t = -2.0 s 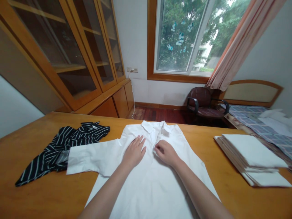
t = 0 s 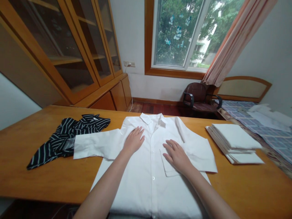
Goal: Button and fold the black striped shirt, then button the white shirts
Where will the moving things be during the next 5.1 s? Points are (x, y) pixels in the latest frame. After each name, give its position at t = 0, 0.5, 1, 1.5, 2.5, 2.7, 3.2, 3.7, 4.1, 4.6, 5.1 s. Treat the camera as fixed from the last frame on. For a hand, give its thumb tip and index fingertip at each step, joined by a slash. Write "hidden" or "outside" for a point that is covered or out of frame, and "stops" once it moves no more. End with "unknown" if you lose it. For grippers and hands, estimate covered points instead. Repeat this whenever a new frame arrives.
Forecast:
white button-up shirt: (152, 167) (152, 165) (149, 164) (150, 163) (150, 164) (150, 163) (150, 164) (148, 160) stops
left hand: (143, 136)/(144, 130) (143, 135)/(144, 129) (143, 133)/(144, 128) (143, 133)/(146, 130) (144, 133)/(147, 130) (144, 132)/(147, 129) (143, 131)/(147, 128) (142, 128)/(146, 125) (143, 135)/(147, 135) (147, 143)/(148, 144) (145, 141)/(146, 142)
right hand: (165, 154)/(163, 146) (164, 146)/(161, 141) (154, 138)/(151, 132) (151, 139)/(149, 133) (157, 135)/(154, 129) (157, 134)/(154, 129) (149, 149)/(150, 147) (151, 144)/(150, 142) (153, 143)/(151, 143) (153, 143)/(152, 144) (150, 145)/(150, 144)

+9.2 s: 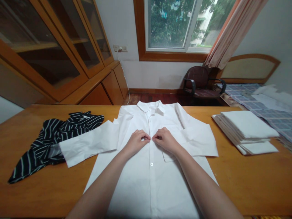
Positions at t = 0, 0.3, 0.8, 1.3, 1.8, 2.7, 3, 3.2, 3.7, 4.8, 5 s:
left hand: (149, 140)/(150, 141) (149, 140)/(149, 140) (151, 139)/(150, 140) (150, 140)/(148, 141) (145, 132)/(145, 135) (145, 131)/(146, 136) stops
right hand: (154, 140)/(152, 141) (154, 142)/(151, 141) (154, 140)/(152, 141) (152, 136)/(154, 140) (153, 137)/(155, 140) (154, 136)/(155, 140) (154, 136)/(156, 140) (155, 136)/(156, 139) (153, 138)/(155, 135) (160, 133)/(161, 134) (166, 129)/(167, 128)

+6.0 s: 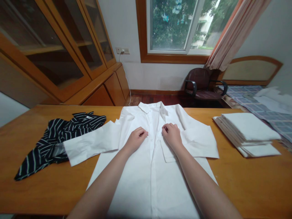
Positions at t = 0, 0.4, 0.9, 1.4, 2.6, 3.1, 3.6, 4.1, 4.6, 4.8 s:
left hand: (147, 133)/(147, 137) (148, 129)/(147, 133) (148, 126)/(147, 130) (146, 124)/(146, 128) (150, 147)/(150, 148) (150, 146)/(150, 148) (149, 147)/(150, 149) stops
right hand: (164, 129)/(163, 130) (164, 124)/(162, 125) (162, 123)/(160, 123) (157, 148)/(152, 145) (158, 142)/(156, 142) (153, 150)/(155, 149) (152, 150)/(154, 149) stops

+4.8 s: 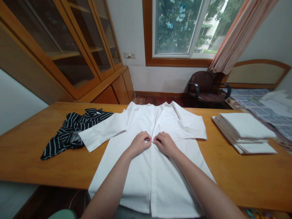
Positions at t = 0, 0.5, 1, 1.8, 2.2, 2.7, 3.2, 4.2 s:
left hand: (150, 142)/(151, 143) (150, 142)/(151, 143) (150, 141)/(151, 143) (149, 142)/(152, 143) (149, 142)/(151, 143) (150, 142)/(147, 143) (146, 139)/(145, 140) (146, 139)/(145, 140)

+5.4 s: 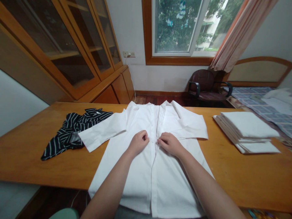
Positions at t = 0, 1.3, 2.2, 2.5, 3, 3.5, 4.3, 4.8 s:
left hand: (146, 139)/(146, 140) (152, 139)/(152, 138) (155, 138)/(157, 131) (155, 135)/(157, 129) (152, 130)/(154, 126) (144, 131)/(146, 131) (153, 146)/(152, 147) (153, 151)/(153, 154)
right hand: (158, 140)/(160, 146) (167, 132)/(165, 131) (167, 131)/(164, 130) (166, 128)/(164, 128) (163, 138)/(162, 139) (159, 153)/(156, 154) (158, 147)/(156, 147) (160, 154)/(159, 153)

